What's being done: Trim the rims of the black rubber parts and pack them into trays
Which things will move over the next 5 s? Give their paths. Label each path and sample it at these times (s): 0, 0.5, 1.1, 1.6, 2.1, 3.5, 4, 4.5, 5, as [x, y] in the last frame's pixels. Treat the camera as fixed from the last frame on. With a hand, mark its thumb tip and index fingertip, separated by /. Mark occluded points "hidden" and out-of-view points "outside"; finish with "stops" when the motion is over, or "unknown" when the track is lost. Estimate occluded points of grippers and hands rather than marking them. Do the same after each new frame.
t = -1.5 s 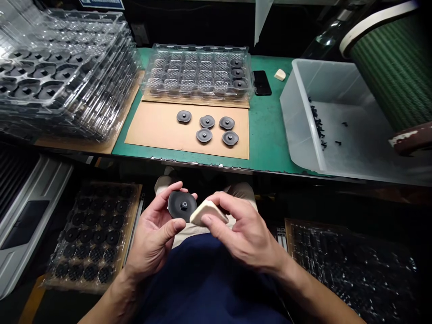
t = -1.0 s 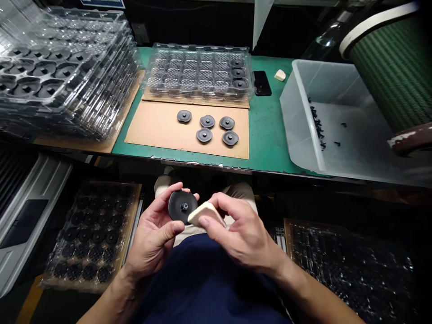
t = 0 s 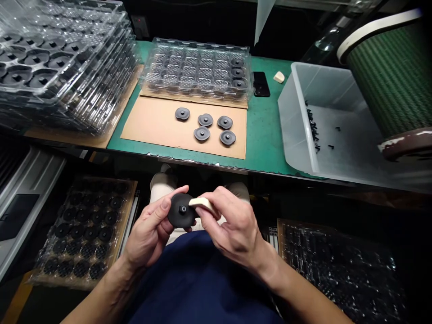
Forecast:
cream sponge block: [203, 205] [204, 202] [204, 205] [196, 204] [191, 213] [196, 196] [195, 194] [179, 224] [191, 197]
black oval rubber part: [182, 210] [183, 214] [185, 213] [189, 221] [189, 226] [183, 205] [180, 203] [180, 232] [182, 197]
left hand: [172, 199]/[185, 189] [175, 201]/[191, 196] [177, 200]/[190, 194] [185, 203]/[201, 203] [183, 198]/[200, 218] [174, 194]/[188, 192] [171, 203]/[174, 183] [181, 204]/[193, 223] [185, 212]/[175, 182]
right hand: [202, 212]/[198, 211] [205, 210]/[206, 218] [203, 209]/[204, 216] [202, 209]/[193, 204] [202, 213]/[191, 207] [196, 204]/[197, 203] [194, 198]/[198, 205] [189, 224]/[178, 220] [188, 200]/[189, 207]

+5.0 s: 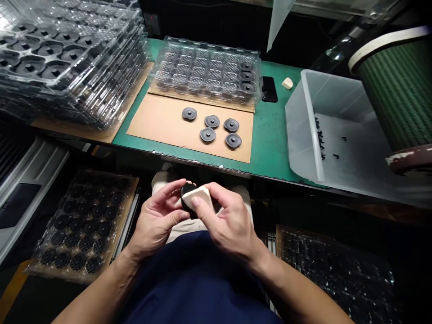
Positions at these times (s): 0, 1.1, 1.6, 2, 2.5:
cream sponge block: [198, 198] [204, 187] [210, 215] [214, 236] [211, 224]
black oval rubber part: [188, 197] [196, 213] [201, 205] [198, 216] [196, 205]
left hand: [191, 213]/[182, 181] [186, 215]/[190, 188] [196, 205]/[198, 192] [204, 206]/[206, 201] [207, 209]/[192, 179]
right hand: [195, 201]/[195, 208] [208, 196]/[201, 182] [209, 213]/[217, 229] [207, 217]/[218, 236] [212, 202]/[205, 218]

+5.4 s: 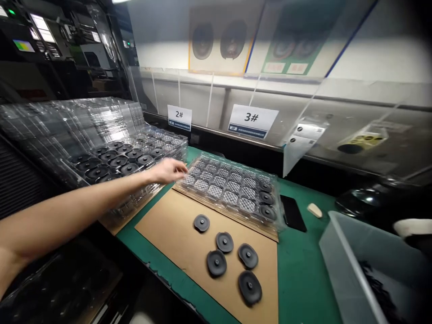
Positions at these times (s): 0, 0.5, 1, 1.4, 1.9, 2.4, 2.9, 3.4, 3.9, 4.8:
black oval rubber part: [201, 223] [204, 227] outside outside outside outside outside outside outside outside
left hand: [189, 175]/[187, 173] [216, 240]/[213, 228] outside outside outside outside outside outside outside outside

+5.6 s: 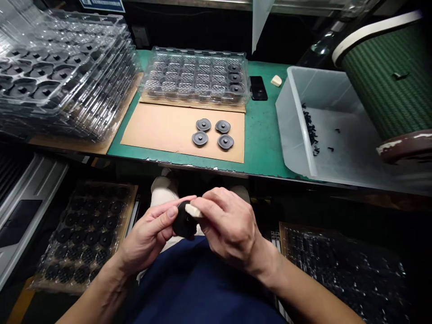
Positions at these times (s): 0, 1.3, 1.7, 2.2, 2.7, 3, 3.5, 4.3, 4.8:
cream sponge block: [194, 211] [183, 216] [195, 201] [192, 211] [187, 208] [180, 225] [189, 201] [184, 210] [213, 187]
black oval rubber part: [184, 221] [181, 224] [179, 212] [179, 201] [176, 218] [179, 235] [182, 201] [178, 224] [182, 212]
left hand: [177, 206]/[190, 196] [175, 204]/[187, 202] [173, 208]/[180, 192] [178, 211]/[174, 188] [170, 205]/[184, 202] [177, 211]/[185, 226] [183, 215]/[175, 188] [167, 215]/[180, 200] [182, 202]/[188, 191]
right hand: [201, 214]/[195, 211] [193, 215]/[185, 211] [193, 207]/[196, 213] [191, 207]/[197, 217] [192, 211]/[189, 210] [190, 223]/[180, 223] [187, 204]/[193, 214] [187, 213]/[187, 211] [212, 189]/[207, 188]

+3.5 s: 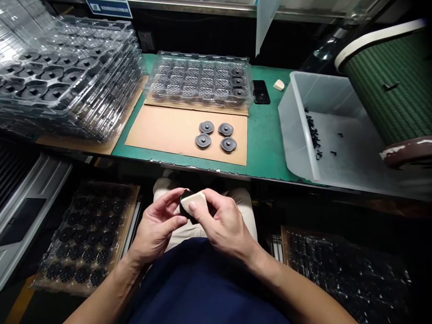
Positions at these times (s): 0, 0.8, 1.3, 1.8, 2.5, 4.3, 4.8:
cream sponge block: [194, 202] [188, 212] [218, 189] [234, 184] [263, 153] hidden hidden
black oval rubber part: [187, 202] [182, 225] [186, 214] [185, 221] [191, 206] [47, 18] [64, 33]
left hand: [188, 216]/[179, 189] [171, 216]/[185, 201] [186, 203]/[192, 192] [198, 211]/[196, 206] [182, 187]/[192, 188] [44, 12]/[42, 17] [71, 26]/[66, 29]
right hand: [192, 206]/[198, 216] [192, 214]/[192, 213] [216, 191]/[211, 190] [233, 184]/[233, 192] [260, 152]/[259, 157] unknown

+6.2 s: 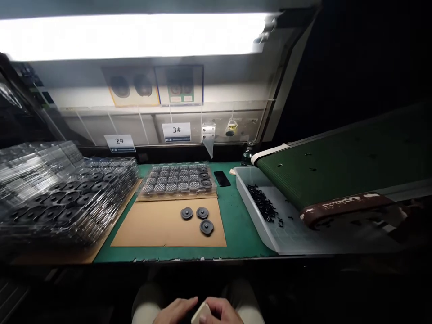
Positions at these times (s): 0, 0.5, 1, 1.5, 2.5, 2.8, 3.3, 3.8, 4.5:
cream sponge block: [209, 270] [184, 310] [197, 291] [197, 302] [192, 316] [181, 306] [185, 309] [186, 321] [172, 322]
black oval rubber part: [179, 270] [172, 320] [168, 312] [172, 316] [168, 323] [165, 322] [165, 319] [165, 318] outside

